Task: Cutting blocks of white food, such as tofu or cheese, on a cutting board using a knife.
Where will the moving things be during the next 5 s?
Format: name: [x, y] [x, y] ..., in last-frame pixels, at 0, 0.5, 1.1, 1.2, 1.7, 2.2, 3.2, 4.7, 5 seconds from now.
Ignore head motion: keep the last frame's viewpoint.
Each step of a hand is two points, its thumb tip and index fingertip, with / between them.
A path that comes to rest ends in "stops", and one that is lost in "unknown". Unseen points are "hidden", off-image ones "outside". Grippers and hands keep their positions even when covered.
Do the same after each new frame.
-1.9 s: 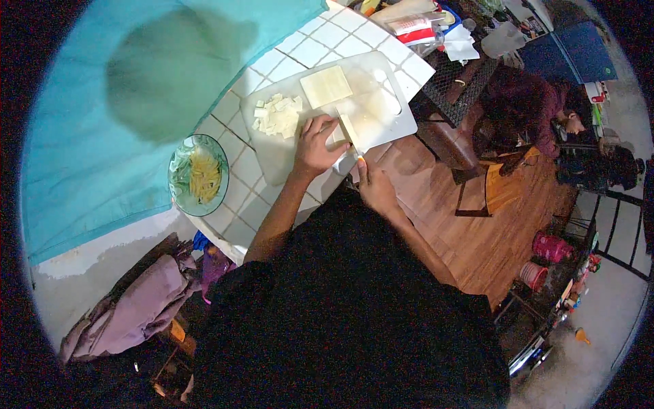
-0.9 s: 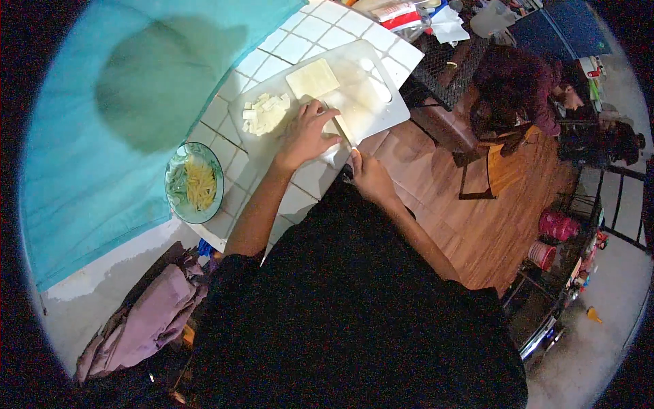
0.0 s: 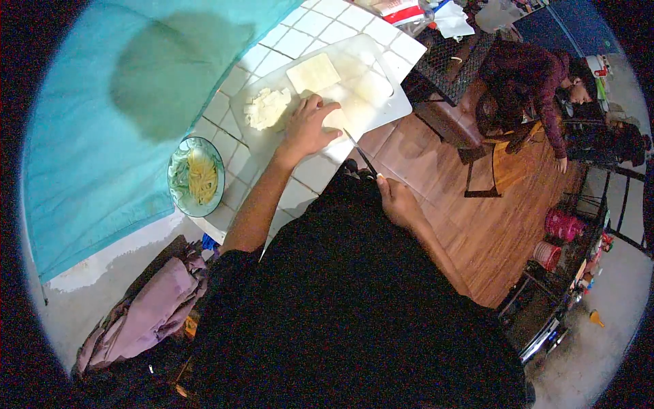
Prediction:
kitchen knife: [366, 160] [366, 153] [342, 132] [341, 131] [340, 137] [341, 137] [352, 151] [337, 124] [355, 144]
left hand: [336, 133]/[338, 107] [331, 131]/[332, 96] [329, 132]/[332, 102] [329, 132]/[333, 105] [329, 132]/[332, 112] [330, 135]/[331, 114] [331, 133]/[332, 110] [328, 132]/[322, 114] [322, 131]/[317, 111]
right hand: [381, 177]/[381, 187] [381, 176]/[382, 184] [352, 150]/[356, 156] [352, 150]/[357, 157] [349, 150]/[353, 166] [350, 152]/[355, 171] [368, 172]/[371, 179] [352, 140]/[361, 151] [375, 164]/[379, 181]

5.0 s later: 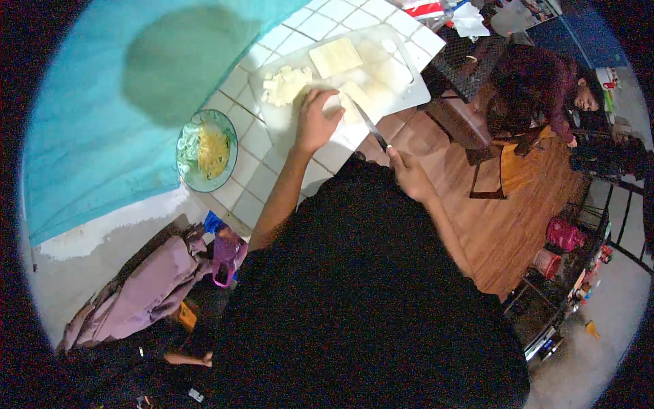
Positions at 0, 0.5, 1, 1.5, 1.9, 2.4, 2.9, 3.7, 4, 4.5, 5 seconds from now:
kitchen knife: [373, 128] [368, 109] [369, 103] [363, 107] [360, 107] [376, 106] [358, 114] [383, 100] [360, 111] [355, 114] [353, 111]
white cheese strip: [340, 104] [342, 111] [342, 111] [342, 111] [342, 111] [342, 111] [320, 99] [324, 106] [330, 106] [334, 108] [337, 108]
white cheese strip: [358, 100] [358, 100] [358, 100] [358, 100] [358, 100] [358, 100] [358, 100] [377, 91] stops
white cheese strip: [364, 96] [364, 96] [364, 96] [364, 96] [364, 96] [364, 96] [364, 96] [384, 89] stops
left hand: [341, 112]/[337, 92] [353, 128]/[347, 108] [341, 131]/[337, 119] [340, 133]/[338, 123] [341, 135]/[342, 125] [329, 121]/[334, 113] [315, 88]/[315, 84] [312, 110]/[308, 113] [319, 114]/[315, 120] [324, 115]/[320, 120] [327, 117]/[323, 120]
right hand: [391, 148]/[393, 167] [385, 131]/[382, 144] [385, 129]/[379, 131] [378, 130]/[375, 140] [372, 129]/[371, 139] [384, 127]/[378, 136] [371, 130]/[367, 141] [392, 125]/[387, 133] [376, 133]/[374, 133] [370, 133]/[372, 135] [369, 129]/[370, 136]

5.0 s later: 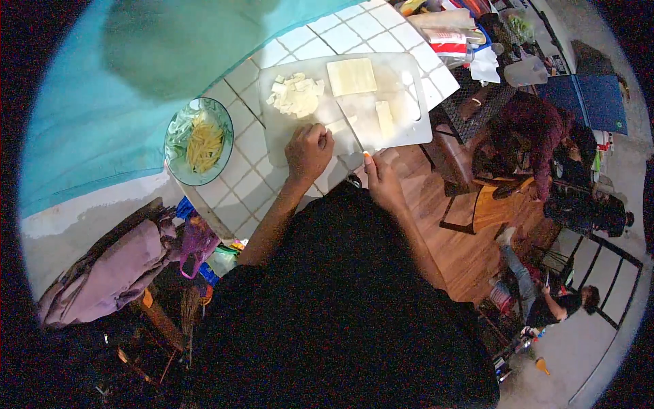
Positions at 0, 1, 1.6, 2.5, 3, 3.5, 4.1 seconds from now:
kitchen knife: [355, 134] [355, 142] [353, 144] [343, 139] [340, 133] [343, 139] [373, 147]
white cheese strip: [338, 126] [331, 126] [328, 122] [327, 126] [325, 127] [323, 128] [307, 122]
left hand: [329, 134]/[323, 136] [328, 134]/[323, 127] [325, 135]/[328, 125] [329, 133]/[323, 125] [328, 133]/[322, 126] [327, 133]/[323, 126] [315, 118]/[312, 113]
right hand: [367, 157]/[365, 162] [362, 161]/[364, 169] [367, 163]/[360, 171] [354, 160]/[357, 171] [351, 154]/[355, 166] [355, 156]/[356, 166] [383, 174]/[374, 192]

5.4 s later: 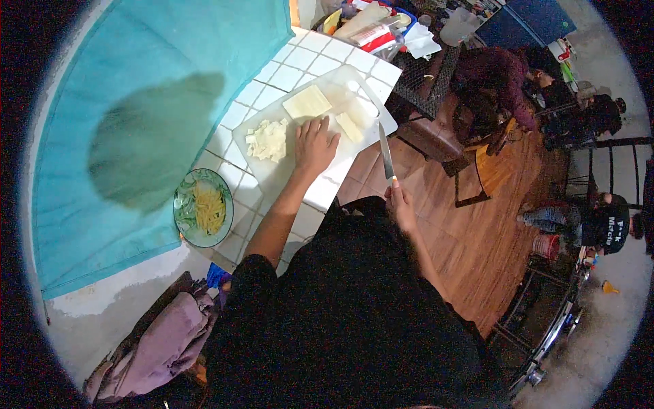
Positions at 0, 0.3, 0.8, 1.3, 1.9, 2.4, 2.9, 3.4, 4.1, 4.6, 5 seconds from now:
kitchen knife: [387, 160] [388, 159] [382, 159] [355, 138] [329, 126] [333, 130] [334, 122] [358, 131] [343, 153] [332, 160] [327, 156]
white cheese strip: [347, 129] [347, 129] [348, 130] [328, 139] [322, 145] [311, 149] [299, 154] [320, 146] [318, 147] [312, 151] [311, 153]
left hand: [339, 137]/[327, 117] [349, 129]/[341, 120] [346, 130]/[340, 125] [324, 147]/[317, 143] [325, 147]/[322, 139] [298, 153]/[294, 149] [308, 147]/[305, 146] [321, 148]/[319, 143] [320, 152]/[318, 145] [316, 151]/[313, 148] [317, 152]/[314, 151]
right hand: [395, 181]/[386, 197] [396, 181]/[387, 196] [389, 180]/[383, 196] [363, 164]/[359, 169] [342, 149]/[340, 136] [344, 149]/[344, 139] [345, 143]/[347, 128] [367, 160]/[364, 166] [358, 170]/[357, 181] [347, 174]/[351, 185] [340, 172]/[347, 180]

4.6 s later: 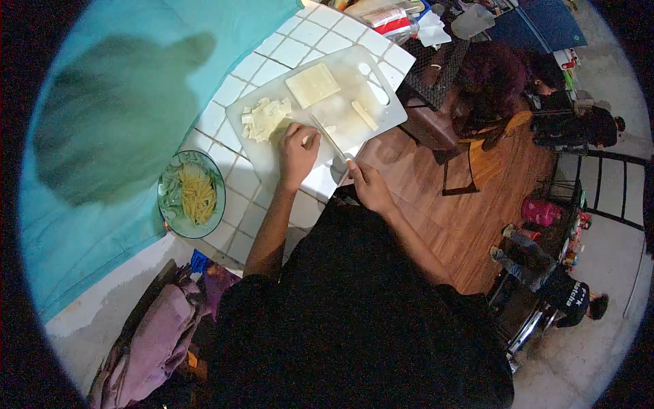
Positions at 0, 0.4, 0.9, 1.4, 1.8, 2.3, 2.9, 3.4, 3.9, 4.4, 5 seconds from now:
kitchen knife: [335, 146] [330, 141] [335, 140] [325, 148] [327, 151] [348, 141] [373, 139] [375, 139] [398, 141] [411, 146] [410, 145]
white cheese strip: [315, 135] [314, 137] [314, 137] [308, 139] [306, 136] [286, 126] hidden hidden hidden hidden hidden
left hand: [318, 136]/[315, 132] [319, 136]/[316, 135] [315, 137]/[315, 128] [309, 138]/[304, 119] [309, 137]/[302, 118] [284, 131]/[286, 117] [346, 125]/[317, 87] [306, 116]/[285, 92] [322, 110]/[318, 93] [358, 108]/[350, 100] [360, 110]/[352, 100]
right hand: [351, 163]/[352, 174] [344, 160]/[349, 168] [350, 156]/[350, 170] [340, 163]/[342, 175] [340, 168]/[345, 181] [360, 164]/[352, 182] [381, 163]/[372, 182] [382, 163]/[370, 175] [399, 162]/[386, 178] [410, 166]/[394, 179] [411, 167]/[395, 177]

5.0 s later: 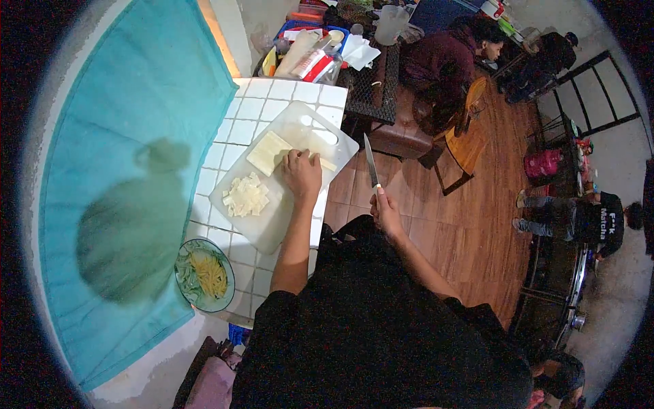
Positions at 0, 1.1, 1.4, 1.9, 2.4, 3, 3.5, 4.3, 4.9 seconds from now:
kitchen knife: [372, 169] [336, 174] [327, 176] [321, 175] [326, 175] [333, 175] [318, 184] [325, 189] [343, 176]
white cheese strip: [326, 164] [311, 172] [309, 172] [308, 171] [307, 174] [307, 174] [302, 177] [301, 179] hidden
left hand: [317, 157]/[308, 152] [306, 178]/[303, 173] [306, 178]/[303, 173] [306, 178]/[304, 174] [308, 179]/[305, 175] [303, 179]/[300, 170] [304, 179]/[296, 166] [300, 179]/[293, 166] [278, 182]/[271, 174]
right hand: [380, 187]/[372, 202] [351, 192]/[351, 207] [342, 194]/[347, 203] [338, 189]/[341, 197] [341, 188]/[350, 200] [347, 190]/[349, 207] [334, 197]/[343, 208] [340, 199]/[345, 218] [357, 192]/[357, 209]

